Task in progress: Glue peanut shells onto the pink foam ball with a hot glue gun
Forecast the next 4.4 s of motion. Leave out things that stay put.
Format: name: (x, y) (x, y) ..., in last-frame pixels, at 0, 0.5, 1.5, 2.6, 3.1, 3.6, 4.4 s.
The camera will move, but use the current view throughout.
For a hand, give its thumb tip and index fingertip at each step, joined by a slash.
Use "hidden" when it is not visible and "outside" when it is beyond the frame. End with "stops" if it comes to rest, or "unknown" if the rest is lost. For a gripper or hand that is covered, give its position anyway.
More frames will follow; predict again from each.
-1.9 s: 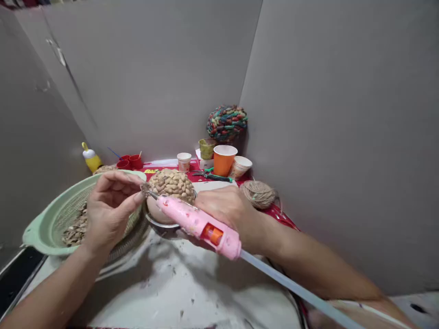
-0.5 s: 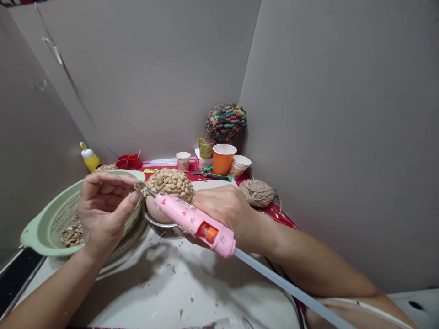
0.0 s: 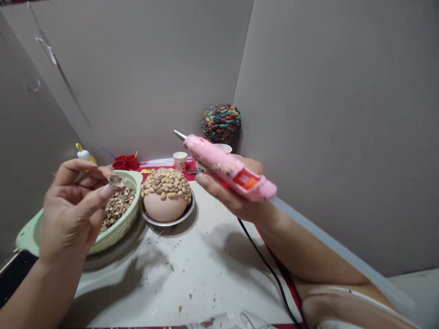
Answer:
pink hot glue gun: (186, 173) (185, 143) (180, 157) (178, 160) (178, 160) (179, 161) hidden
peanut shell: (117, 182) (136, 188) (141, 196) (156, 197) (157, 194) stops
left hand: (116, 185)/(93, 169) (132, 188)/(118, 177) (141, 201)/(132, 192) (156, 199)/(153, 196) (155, 196)/(153, 198) (156, 192)/(154, 196) (155, 198)/(155, 198)

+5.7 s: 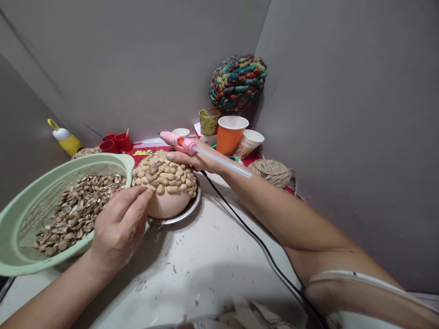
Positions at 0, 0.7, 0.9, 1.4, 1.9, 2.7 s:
left hand: (143, 207)/(155, 193) (146, 203)/(155, 193) (146, 203)/(154, 193) (152, 226)/(153, 205) (175, 242)/(169, 216) (175, 236)/(173, 210)

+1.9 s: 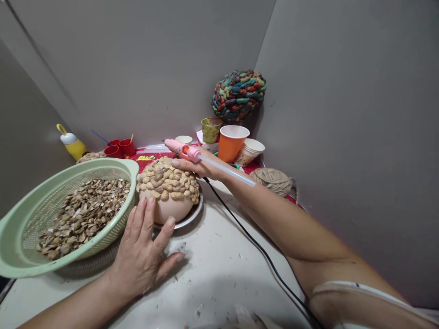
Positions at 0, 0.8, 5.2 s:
pink hot glue gun: (183, 150) (183, 150) (222, 202)
left hand: (178, 248)/(174, 221) (177, 242)/(178, 215) (33, 186)/(114, 139)
right hand: (170, 165)/(161, 144) (169, 164)/(161, 144) (171, 248)/(165, 210)

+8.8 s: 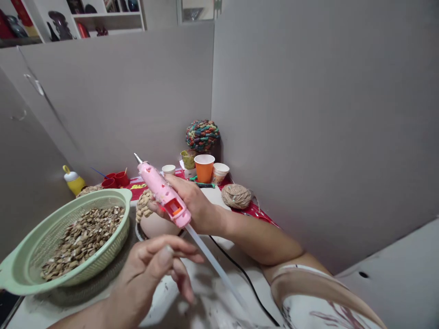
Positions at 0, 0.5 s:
pink hot glue gun: (163, 193) (155, 199)
left hand: (172, 245)/(195, 255) (188, 251)/(197, 255)

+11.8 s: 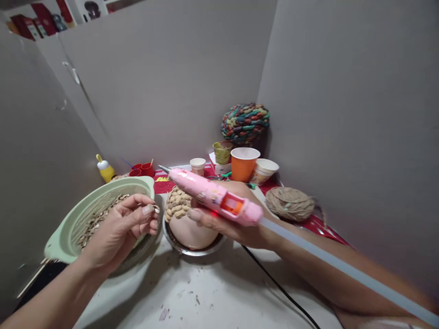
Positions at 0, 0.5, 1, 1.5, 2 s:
pink hot glue gun: (214, 196) (215, 182) (205, 201) (268, 210) (275, 211)
peanut shell: (156, 209) (188, 201) (186, 222) (146, 215) (215, 288)
left hand: (155, 207)/(152, 203) (186, 204)/(185, 197) (186, 218)/(186, 207) (144, 217)/(140, 198) (218, 297)/(210, 288)
right hand: (186, 211)/(202, 216) (194, 198)/(210, 205) (186, 222)/(194, 215) (229, 213)/(235, 224) (260, 210)/(246, 223)

